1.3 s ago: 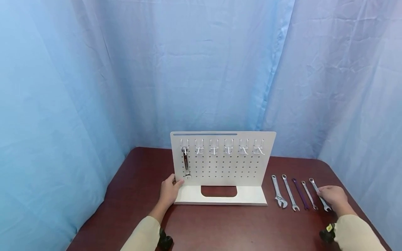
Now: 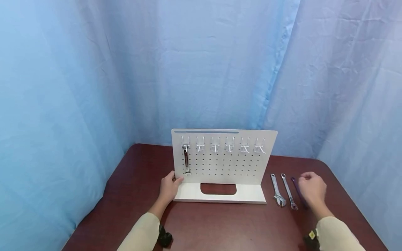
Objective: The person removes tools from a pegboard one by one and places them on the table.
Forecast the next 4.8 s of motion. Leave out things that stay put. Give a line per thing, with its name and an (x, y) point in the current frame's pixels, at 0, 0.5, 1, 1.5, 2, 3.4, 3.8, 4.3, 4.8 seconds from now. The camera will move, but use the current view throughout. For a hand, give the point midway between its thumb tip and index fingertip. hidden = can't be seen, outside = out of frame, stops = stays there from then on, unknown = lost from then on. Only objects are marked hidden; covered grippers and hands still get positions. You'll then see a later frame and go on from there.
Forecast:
large chrome combination wrench: (187, 160) (187, 160) (187, 160) (183, 164) (187, 171) (225, 187) (259, 190) (276, 190) (270, 190)
right hand: (304, 177) (236, 173) (195, 161) (187, 158) (188, 162) (225, 178) (257, 178) (276, 179) (272, 181)

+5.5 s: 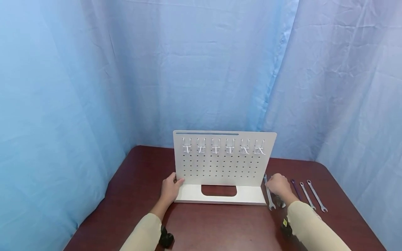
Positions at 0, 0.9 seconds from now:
right hand: (272, 185) (279, 181)

